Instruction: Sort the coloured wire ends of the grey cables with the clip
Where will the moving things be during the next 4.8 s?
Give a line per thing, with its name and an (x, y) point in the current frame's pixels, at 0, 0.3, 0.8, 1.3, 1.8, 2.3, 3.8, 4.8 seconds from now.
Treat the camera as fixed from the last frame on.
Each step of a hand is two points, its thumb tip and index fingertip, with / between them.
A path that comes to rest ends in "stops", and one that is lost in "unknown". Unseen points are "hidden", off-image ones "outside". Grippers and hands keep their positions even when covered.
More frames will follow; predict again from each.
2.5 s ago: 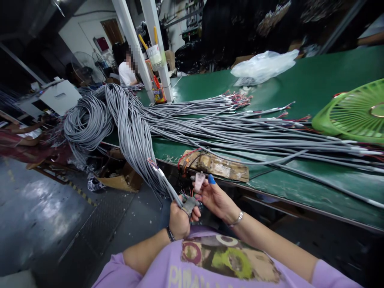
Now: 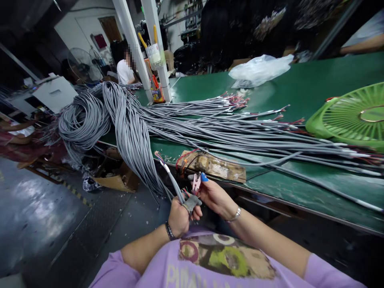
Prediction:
grey cables with coloured wire ends: (178, 191) (176, 193) (168, 193) (203, 214) (205, 218) (170, 196) (172, 197) hidden
left hand: (196, 195)/(198, 203) (193, 196)/(196, 205) (190, 197)/(192, 203) (193, 204)/(194, 199) (196, 206)/(196, 201) (189, 197)/(190, 205) (189, 198)/(192, 207) unknown
right hand: (200, 176)/(196, 180) (205, 173)/(195, 183) (202, 178)/(197, 187) (202, 178)/(194, 189) (201, 176)/(194, 179) (200, 180)/(195, 182) (205, 179)/(200, 182) (284, 186)/(267, 183)

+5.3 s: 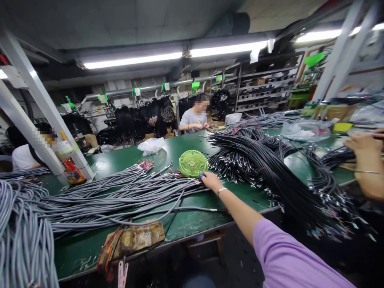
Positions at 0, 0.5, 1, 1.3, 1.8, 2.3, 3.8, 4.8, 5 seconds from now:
right hand: (201, 176)/(201, 180) (190, 196)/(189, 193) outside outside outside outside outside outside outside

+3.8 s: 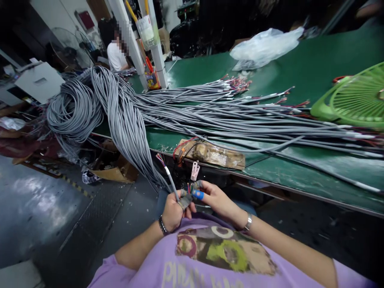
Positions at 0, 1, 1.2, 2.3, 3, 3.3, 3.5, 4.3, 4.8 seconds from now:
grey cables with coloured wire ends: (176, 192) (175, 191) (173, 190) (171, 191) (172, 190) (171, 190) (168, 188) (177, 182) (177, 184)
left hand: (193, 194)/(191, 202) (190, 192)/(191, 203) (189, 190)/(189, 200) (187, 189)/(186, 198) (187, 189)/(187, 198) (188, 188)/(187, 198) (185, 188)/(184, 195) (195, 182)/(191, 189) (195, 186)/(191, 194)
right hand: (193, 192)/(192, 192) (189, 188)/(191, 191) (190, 188)/(191, 191) (192, 186)/(193, 188) (191, 184)/(193, 187) (192, 186)/(195, 189) (200, 179)/(204, 186) (201, 161)/(194, 173) (201, 161)/(193, 168)

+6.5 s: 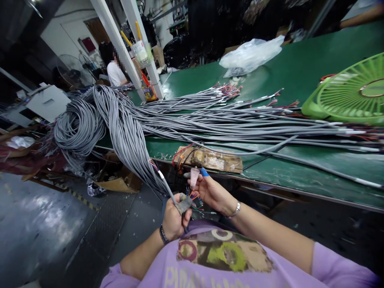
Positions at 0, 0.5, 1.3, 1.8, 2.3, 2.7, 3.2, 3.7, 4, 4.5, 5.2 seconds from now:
left hand: (190, 197)/(190, 205) (191, 192)/(190, 199) (191, 196)/(189, 204) (191, 191)/(192, 199) (192, 191)/(191, 199) (190, 195)/(191, 203) (188, 191)/(190, 198) (188, 189)/(189, 198) (188, 190)/(189, 197) (189, 191)/(190, 200) (193, 197)/(193, 209)
right hand: (200, 170)/(194, 179) (199, 171)/(196, 179) (198, 171)/(191, 176) (198, 171)/(196, 180) (197, 170)/(191, 174) (200, 169)/(193, 177) (197, 173)/(192, 178) (198, 172)/(190, 177) (196, 171)/(191, 175) (198, 170)/(191, 176) (194, 196)/(195, 198)

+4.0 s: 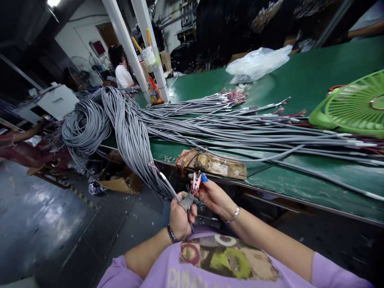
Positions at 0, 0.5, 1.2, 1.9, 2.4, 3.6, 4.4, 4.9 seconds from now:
grey cables with coloured wire ends: (175, 194) (176, 195) (177, 199) (173, 197) (177, 192) (180, 195) (190, 203) (179, 200)
left hand: (191, 194)/(191, 201) (192, 194)/(192, 203) (195, 201)/(195, 213) (188, 197)/(189, 205) (194, 193)/(192, 203) (193, 193)/(192, 201) (206, 210)/(199, 217) (194, 198)/(192, 210)
right hand: (199, 175)/(194, 178) (201, 174)/(194, 179) (196, 199)/(198, 201) (203, 185)/(201, 193) (202, 173)/(195, 179) (200, 175)/(195, 177) (195, 200)/(199, 202) (197, 199)/(200, 202)

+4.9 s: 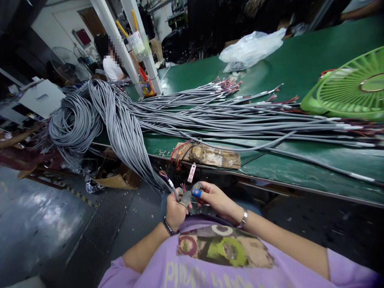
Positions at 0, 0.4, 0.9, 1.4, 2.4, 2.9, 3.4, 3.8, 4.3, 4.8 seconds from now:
left hand: (190, 191)/(189, 202) (186, 192)/(186, 201) (185, 183)/(187, 193) (189, 184)/(190, 193) (187, 192)/(188, 201) (187, 190)/(188, 200) (193, 196)/(195, 205) (182, 189)/(184, 197) (190, 187)/(192, 194) (190, 187)/(192, 197)
right hand: (193, 192)/(196, 194) (190, 190)/(196, 194) (195, 166)/(194, 175) (196, 167)/(190, 174) (197, 183)/(194, 190) (195, 188)/(194, 192) (189, 192)/(191, 195) (189, 193)/(193, 194) (196, 167)/(191, 174) (197, 166)/(192, 174)

